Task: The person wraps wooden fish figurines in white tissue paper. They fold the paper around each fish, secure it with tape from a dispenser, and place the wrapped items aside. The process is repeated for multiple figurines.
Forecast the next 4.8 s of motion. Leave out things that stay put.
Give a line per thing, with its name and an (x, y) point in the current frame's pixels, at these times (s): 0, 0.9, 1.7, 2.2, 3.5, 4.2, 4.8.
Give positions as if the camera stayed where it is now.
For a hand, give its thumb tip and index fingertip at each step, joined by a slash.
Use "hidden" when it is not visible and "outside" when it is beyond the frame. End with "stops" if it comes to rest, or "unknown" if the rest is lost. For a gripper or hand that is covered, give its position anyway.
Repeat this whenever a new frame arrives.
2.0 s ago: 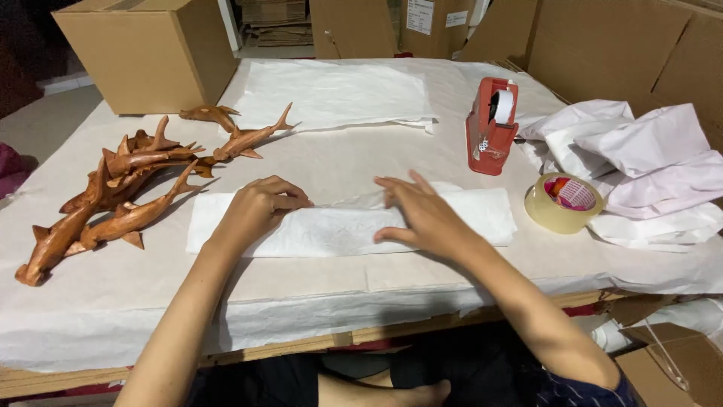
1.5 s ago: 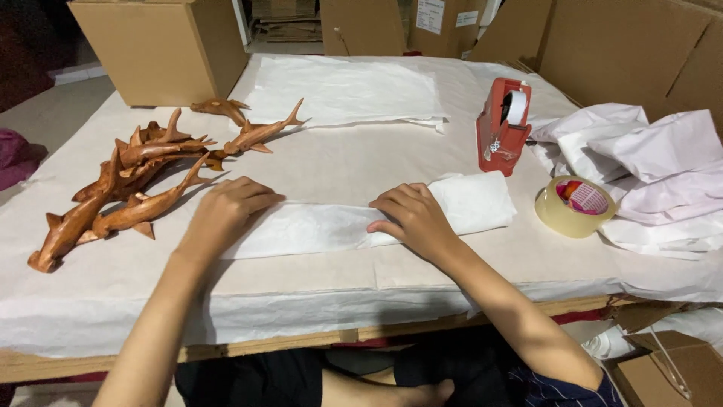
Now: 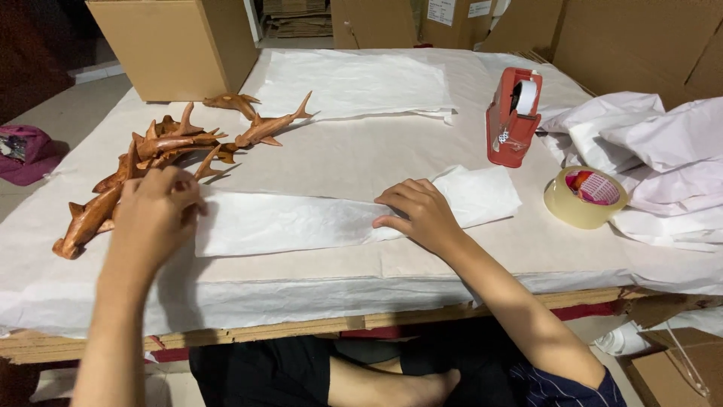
white tissue-wrapped fish bundle: (356, 218) (366, 217) (378, 226) (375, 236) (370, 255) (371, 252) (365, 249)
left hand: (198, 214)/(200, 198) (369, 212)/(377, 209) (371, 215)/(376, 213) (364, 209)/(374, 209) (369, 223)/(373, 211) (375, 238)/(374, 242) (371, 225)/(395, 207)
right hand: (374, 225)/(377, 204) (450, 183)/(441, 180) (522, 228)/(517, 234) outside/(471, 370) (419, 290)/(390, 272) (407, 259)/(396, 261) (388, 249)/(373, 248)

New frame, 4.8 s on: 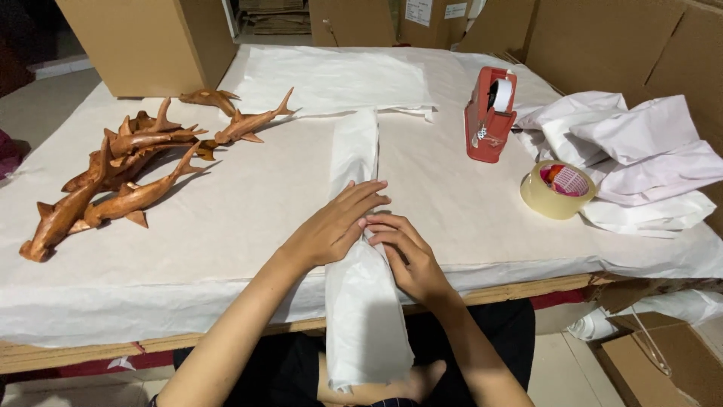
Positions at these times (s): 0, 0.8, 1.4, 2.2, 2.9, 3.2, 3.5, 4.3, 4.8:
white tissue-wrapped fish bundle: (359, 243) (355, 244) (356, 207) (353, 196) (352, 191) (352, 188) (350, 191) (347, 188) (344, 191)
left hand: (364, 220)/(387, 201) (358, 216)/(365, 214) (368, 225)/(377, 211) (356, 214)/(354, 210) (334, 175)/(349, 180) (397, 197)/(364, 189) (363, 184)/(357, 186) (356, 186)/(357, 183) (334, 214)/(319, 190)
right hand: (382, 243)/(367, 242) (382, 298)/(360, 297) (376, 259)/(386, 274) (372, 221)/(385, 205) (364, 218)/(372, 204) (361, 216)/(365, 214) (365, 219)/(370, 217) (358, 215)/(344, 198) (353, 235)/(346, 211)

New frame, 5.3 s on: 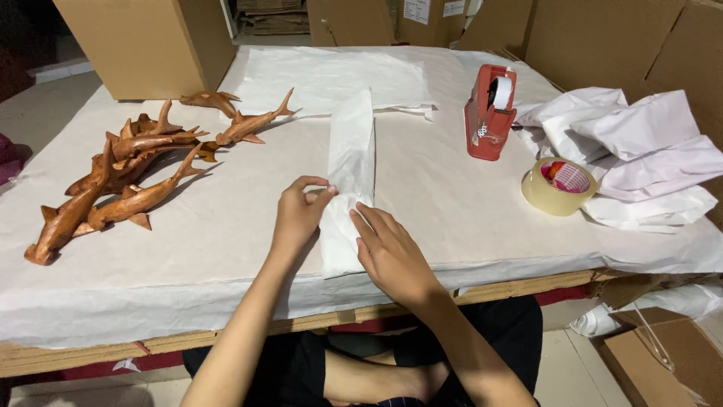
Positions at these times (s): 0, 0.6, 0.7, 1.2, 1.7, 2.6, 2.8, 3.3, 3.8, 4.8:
white tissue-wrapped fish bundle: (349, 190) (352, 192) (350, 190) (357, 188) (355, 186) (360, 212) (363, 212) (363, 211) (368, 212) (372, 211)
left hand: (331, 191)/(326, 187) (371, 253)/(360, 221) (373, 254)/(362, 219) (375, 264)/(378, 229) (377, 262)/(378, 237) (380, 258)/(356, 220) (382, 259)/(345, 209) (387, 265)/(354, 219) (396, 266)/(366, 218) (395, 264)/(380, 221)
right hand: (361, 241)/(351, 214) (363, 243)/(358, 212) (369, 239)/(361, 211) (366, 129)/(354, 140) (349, 140)/(348, 127) (368, 214)/(339, 204) (369, 215)/(346, 208) (365, 260)/(352, 218) (389, 251)/(375, 225) (512, 107)/(513, 99)

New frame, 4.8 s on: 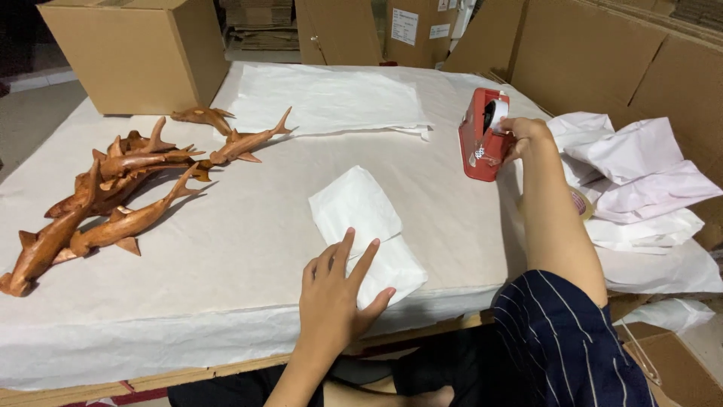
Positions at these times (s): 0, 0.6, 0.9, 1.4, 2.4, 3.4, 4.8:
left hand: (391, 287)/(376, 243) (387, 287)/(373, 244) (387, 286)/(372, 244) (386, 288)/(372, 244) (386, 287)/(368, 240) (386, 290)/(368, 242) (391, 293)/(357, 249)
right hand: (499, 127)/(500, 120) (496, 129)/(493, 134) (500, 139)/(484, 157) (510, 126)/(480, 148) (493, 135)/(476, 143) (482, 135)/(464, 139) (370, 252)/(380, 219)

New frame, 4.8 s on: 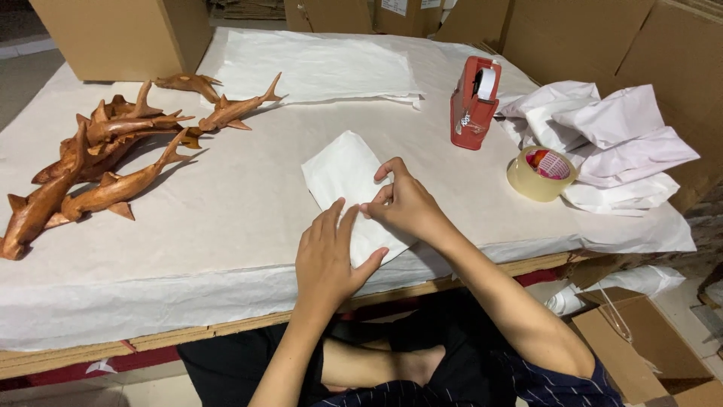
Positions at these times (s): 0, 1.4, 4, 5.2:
white tissue-wrapped fish bundle: (356, 198) (360, 198) (580, 101) (580, 101)
white tissue paper sheet: (319, 68) (319, 68) (322, 56) (380, 79)
left hand: (387, 250)/(353, 210) (388, 278)/(356, 202) (360, 257)/(360, 231) (388, 278)/(334, 220)
right hand: (367, 211)/(376, 181) (385, 283)/(365, 219) (402, 102)/(396, 95) (445, 126)/(435, 119)

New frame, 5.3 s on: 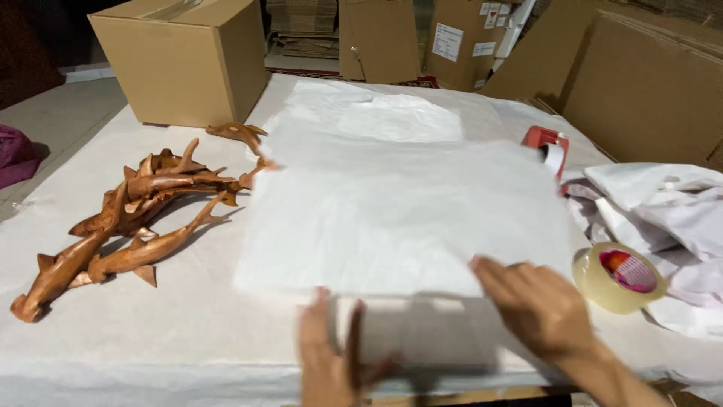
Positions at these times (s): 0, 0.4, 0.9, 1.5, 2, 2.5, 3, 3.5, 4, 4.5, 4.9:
white tissue paper sheet: (401, 217) (397, 274) (399, 327) (405, 339) stops
wooden hammerhead shark figurine: (149, 189) (149, 189) (149, 189) (149, 189) (149, 189) (173, 170) (133, 150) (350, 224) (389, 248) (383, 251) (381, 243)
left hand: (396, 352)/(349, 300) (342, 350)/(332, 305) (314, 346)/(297, 299) (177, 272)/(146, 239) (155, 197)/(146, 185) (176, 189)/(155, 182) (117, 114)/(119, 110) (378, 242)/(369, 218) (359, 267)/(358, 212) (345, 262)/(346, 235) (342, 248)/(341, 232)
right hand: (495, 276)/(474, 261) (475, 352)/(460, 316) (512, 341)/(493, 308) (504, 330)/(486, 305) (502, 327)/(487, 302) (503, 330)/(488, 300) (503, 332)/(487, 301) (499, 322)/(499, 287) (450, 263)/(450, 254) (432, 246)/(420, 240) (435, 245)/(436, 238)

